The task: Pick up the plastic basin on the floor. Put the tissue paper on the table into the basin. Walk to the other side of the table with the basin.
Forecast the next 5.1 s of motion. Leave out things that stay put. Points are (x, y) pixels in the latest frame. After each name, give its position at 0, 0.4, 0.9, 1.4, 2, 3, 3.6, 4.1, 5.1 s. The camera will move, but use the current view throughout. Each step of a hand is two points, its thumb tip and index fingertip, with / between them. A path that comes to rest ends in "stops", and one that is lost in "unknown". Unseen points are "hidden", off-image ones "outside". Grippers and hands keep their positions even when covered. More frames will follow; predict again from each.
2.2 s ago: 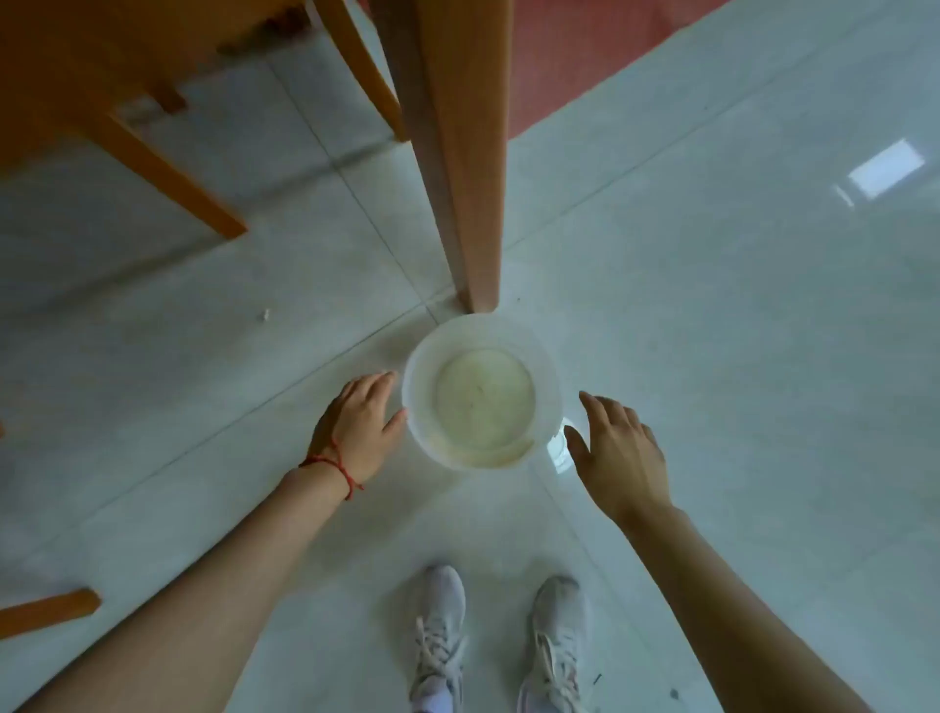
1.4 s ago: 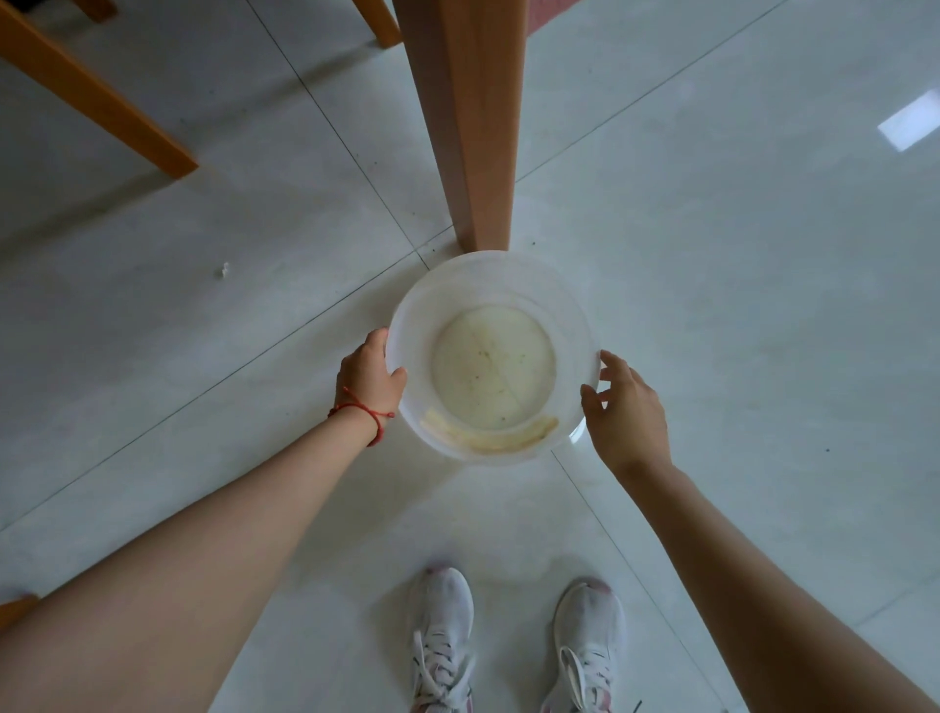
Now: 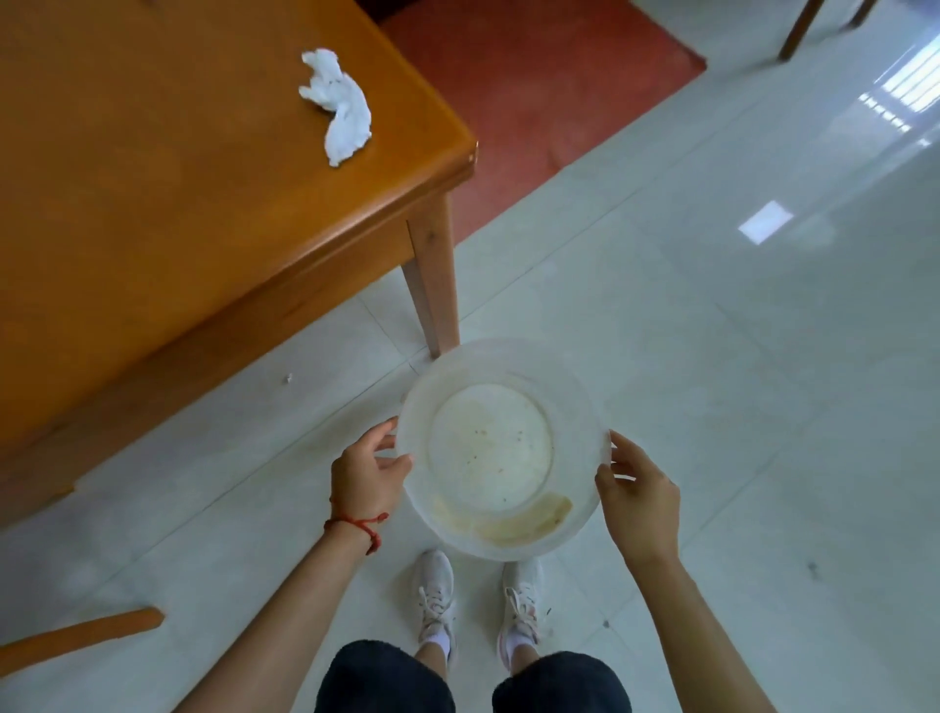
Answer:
translucent plastic basin: (502, 450) (519, 453) (499, 460) (579, 387) (561, 355) (493, 313) (486, 316) (491, 329) (724, 223)
long curved white tissue: (347, 107) (347, 107) (347, 107) (347, 107) (347, 107) (347, 107) (341, 115) (483, 319) (717, 213)
left hand: (413, 457)/(399, 419) (385, 450)/(362, 403) (319, 470)/(299, 411) (432, 459)/(392, 417) (446, 452)/(400, 424) (394, 411)/(361, 396) (390, 415)/(358, 403) (407, 422)/(374, 406) (595, 248)/(569, 222)
right hand: (605, 466)/(602, 432) (679, 473)/(669, 424) (702, 457)/(683, 390) (738, 323)/(694, 282) (686, 270)/(644, 244) (377, 97)/(346, 40) (342, 113)/(323, 108) (465, 299)/(422, 254) (866, 189)/(845, 172)

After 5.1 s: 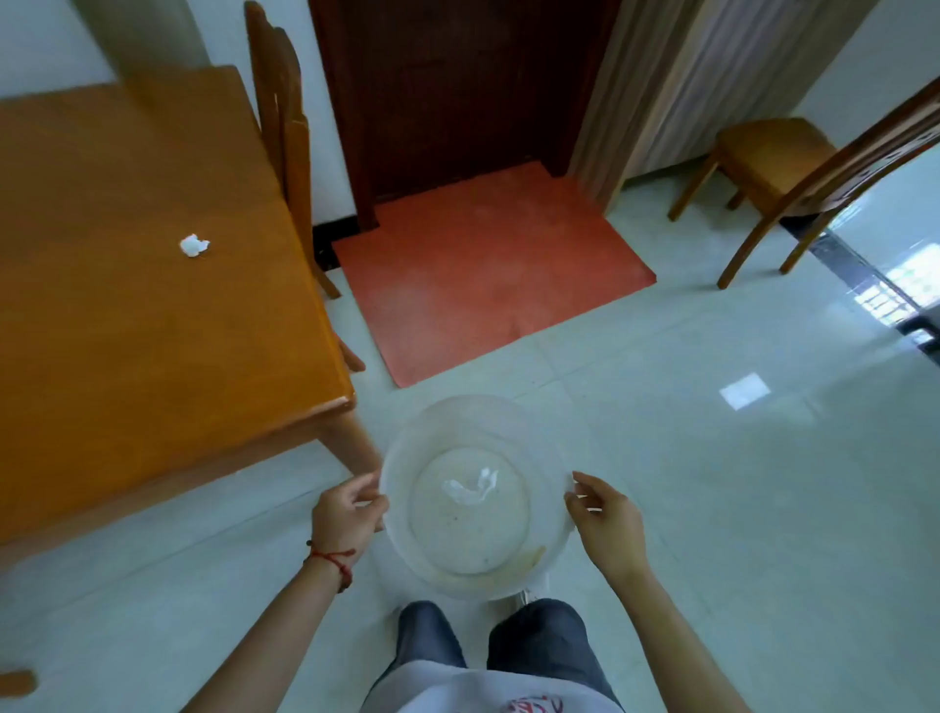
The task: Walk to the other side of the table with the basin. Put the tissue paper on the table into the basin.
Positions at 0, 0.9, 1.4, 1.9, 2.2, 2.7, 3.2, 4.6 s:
translucent plastic basin: (476, 497) (567, 313) (532, 219) (503, 182) (492, 188) (436, 231) (392, 244) (382, 251)
long curved white tissue: (472, 490) (571, 309) (531, 214) (503, 178) (492, 186) (437, 231) (392, 247) (369, 256)
left hand: (385, 497)/(383, 470) (494, 320)/(483, 304) (469, 234)/(460, 219) (466, 218)/(449, 218) (469, 241)/(450, 246) (431, 283)/(412, 292) (388, 294)/(372, 305) (396, 295)/(381, 308)
right hand: (570, 495)/(567, 477) (641, 302)/(637, 292) (591, 203)/(583, 196) (541, 146)/(529, 145) (509, 146)/(501, 131) (440, 180)/(425, 181) (390, 192)/(377, 197) (195, 247)/(160, 238)

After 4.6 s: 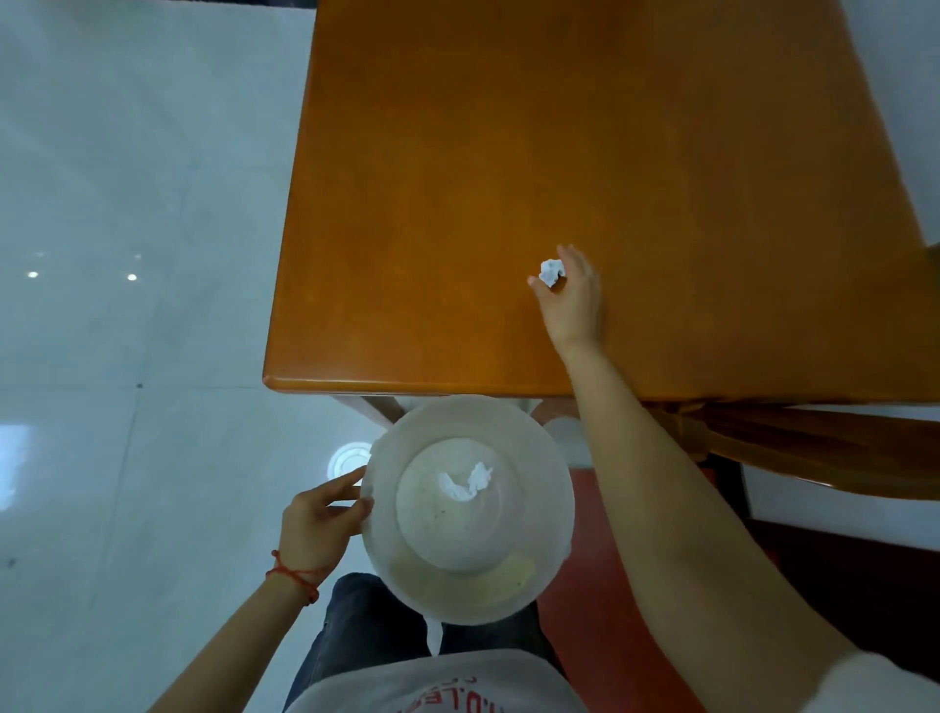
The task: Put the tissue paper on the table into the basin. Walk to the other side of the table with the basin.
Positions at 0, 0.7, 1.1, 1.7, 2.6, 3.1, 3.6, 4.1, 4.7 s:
translucent plastic basin: (468, 509) (474, 509) (473, 509) (334, 537) (55, 460) (51, 257) (40, 74) outside outside
long curved white tissue: (466, 487) (472, 493) (465, 491) (332, 520) (60, 446) (53, 246) (40, 67) outside outside
small white tissue ball: (551, 272) (514, 402) (444, 463) (329, 492) (63, 417) (58, 223) (49, 47) outside outside
left hand: (371, 497)/(371, 469) (380, 498)/(376, 470) (374, 506)/(370, 477) (231, 577)/(222, 551) outside outside outside outside outside
right hand: (533, 274)/(559, 243) (503, 405)/(502, 382) (545, 478)/(554, 440) (429, 491)/(428, 467) (153, 421)/(171, 397) (138, 224)/(159, 211) (123, 61)/(141, 59) outside outside

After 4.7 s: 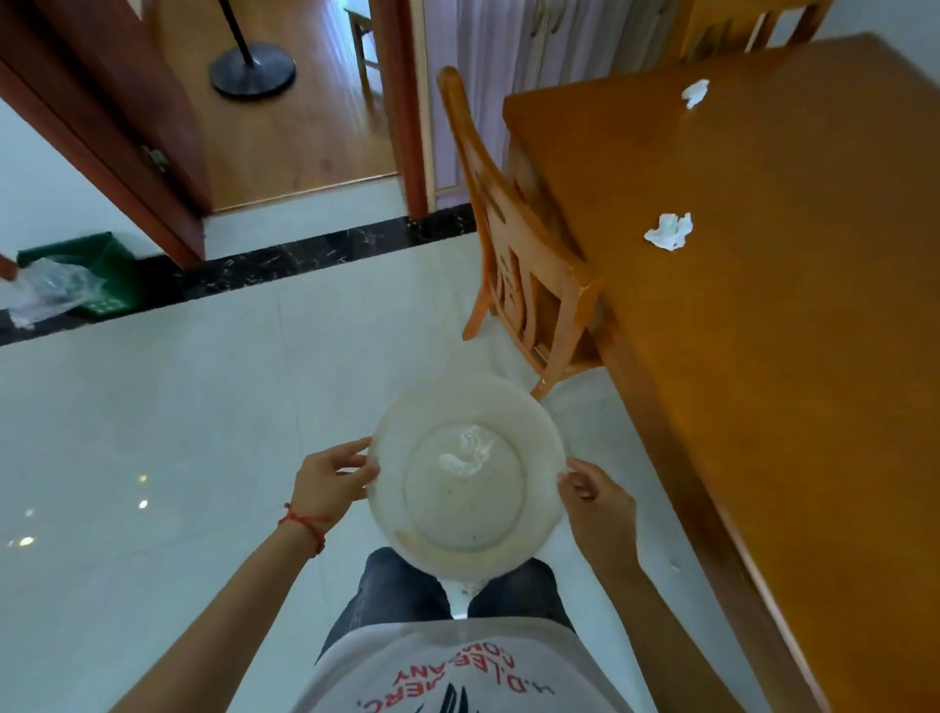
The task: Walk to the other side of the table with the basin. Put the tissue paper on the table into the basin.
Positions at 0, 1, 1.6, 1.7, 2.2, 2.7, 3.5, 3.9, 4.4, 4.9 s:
translucent plastic basin: (467, 476) (549, 443) (579, 426) (577, 424) (577, 414) (576, 421) (577, 419) (578, 420) (572, 428) (479, 419)
long curved white tissue: (466, 463) (550, 435) (584, 417) (582, 416) (580, 399) (582, 403) (580, 403) (577, 406) (574, 416) (479, 406)
small white tissue ball: (472, 438) (570, 421) (600, 402) (599, 401) (595, 385) (594, 383) (594, 385) (593, 391) (585, 398) (493, 387)
large crumpled white tissue: (670, 231) (670, 231) (670, 231) (670, 231) (670, 231) (670, 231) (663, 282) (601, 417) (571, 463) (479, 453)
left hand: (379, 463)/(375, 438) (490, 383)/(500, 366) (518, 375)/(520, 362) (518, 371)/(520, 358) (516, 362)/(518, 351) (508, 369)/(512, 355) (508, 368)/(510, 353) (509, 372)/(511, 355) (498, 388)/(501, 369) (403, 385)/(407, 368)
right hand: (561, 476)/(562, 464) (632, 506)/(639, 496) (660, 470)/(662, 462) (658, 471)/(658, 467) (697, 348)/(713, 345) (665, 238)/(687, 222) (669, 285)/(667, 276) (586, 414)/(599, 391) (648, 428)/(683, 407) (565, 420)/(572, 413)

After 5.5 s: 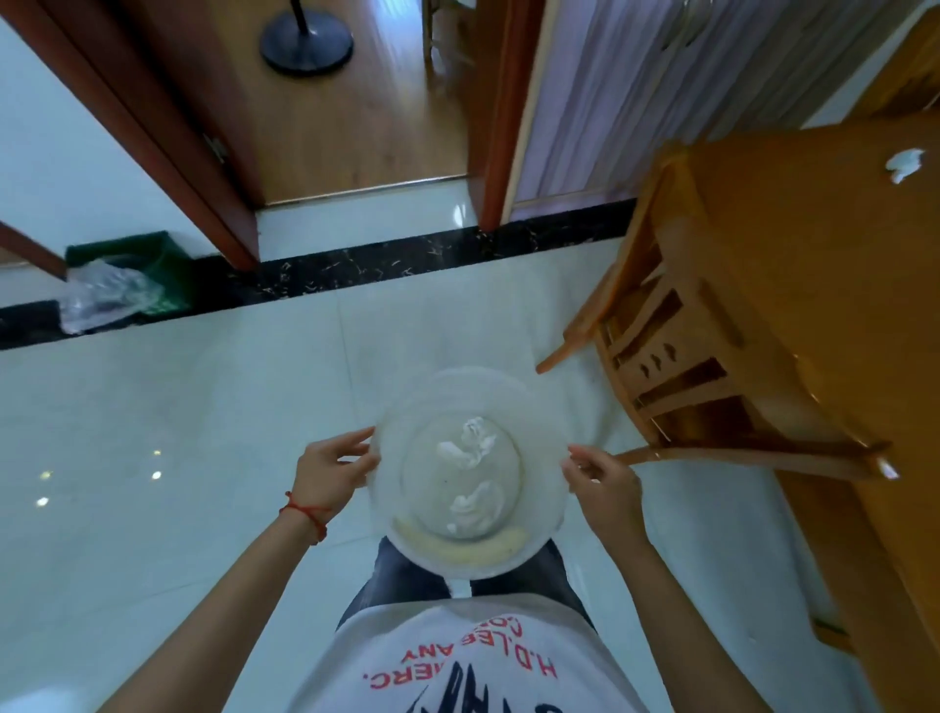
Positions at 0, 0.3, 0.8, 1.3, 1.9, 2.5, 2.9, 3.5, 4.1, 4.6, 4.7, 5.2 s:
translucent plastic basin: (470, 472) (452, 392) (478, 237) (505, 113) (607, 81) (712, 60) (750, 69) (767, 85) (760, 101) stops
long curved white tissue: (464, 456) (447, 381) (475, 226) (506, 107) (613, 80) (716, 59) (756, 69) (772, 86) (768, 104) stops
small white tissue ball: (474, 431) (454, 358) (483, 208) (519, 95) (630, 75) (735, 58) (773, 73) (788, 93) (785, 112) stops
large crumpled white tissue: (476, 509) (464, 427) (485, 265) (498, 139) (593, 106) (690, 76) (721, 74) (736, 86) (733, 102) stops
oblong white tissue wad: (903, 165) (903, 165) (903, 165) (903, 165) (903, 165) (903, 165) (903, 165) (903, 165) (903, 165) (905, 162) (898, 164) (841, 77)
left hand: (379, 454)/(378, 428) (364, 388)/(360, 365) (404, 221)/(399, 210) (452, 79)/(463, 67) (571, 38)/(581, 40) (697, 15)/(704, 18) (760, 27)/(772, 36) (786, 54)/(798, 64) (788, 56)/(801, 65) (788, 54)/(800, 63) stops
right hand: (564, 457)/(565, 445) (538, 367)/(538, 358) (554, 223)/(556, 221) (576, 131)/(578, 136) (667, 105)/(670, 115) (761, 93)/(760, 99) (773, 105)/(773, 116) (782, 116)/(782, 122) (874, 123)/(887, 140) (902, 156)/(917, 167) (896, 158)/(909, 169) (834, 75)/(851, 79)

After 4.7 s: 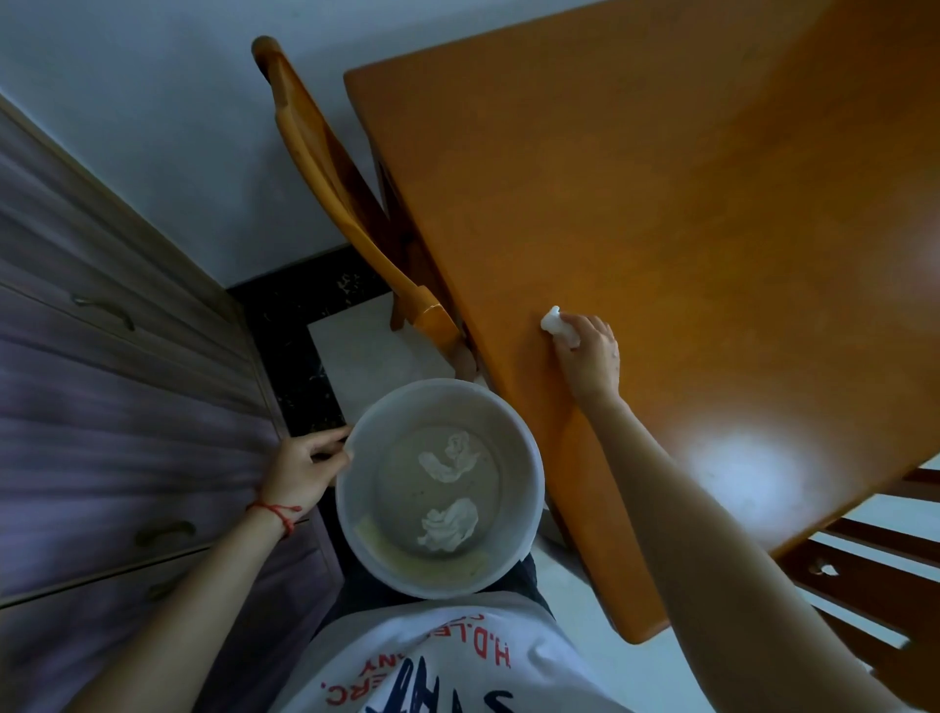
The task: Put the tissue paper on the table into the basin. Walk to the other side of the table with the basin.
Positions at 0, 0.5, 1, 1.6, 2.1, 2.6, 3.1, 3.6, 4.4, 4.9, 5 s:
translucent plastic basin: (441, 488) (441, 492) (438, 507) (450, 593) (469, 696) outside outside outside outside outside outside
long curved white tissue: (445, 469) (444, 476) (431, 495) (451, 578) (473, 680) outside outside outside outside outside outside
small white tissue ball: (457, 445) (456, 451) (442, 471) (456, 549) (480, 646) outside outside outside outside outside outside
large crumpled white tissue: (448, 525) (450, 532) (445, 552) (483, 633) outside outside outside outside outside outside outside
oblong white tissue wad: (560, 326) (474, 416) (402, 538) (426, 634) outside outside outside outside outside outside outside
left hand: (350, 451)/(353, 423) (348, 460)/(352, 431) (341, 491)/(342, 460) (344, 606)/(338, 568) (360, 706)/(348, 663) outside/(438, 699) outside outside outside outside outside
right hand: (562, 333)/(564, 314) (476, 429)/(479, 403) (522, 498)/(538, 464) (547, 569)/(540, 545) (573, 673)/(568, 640) outside outside outside outside outside outside

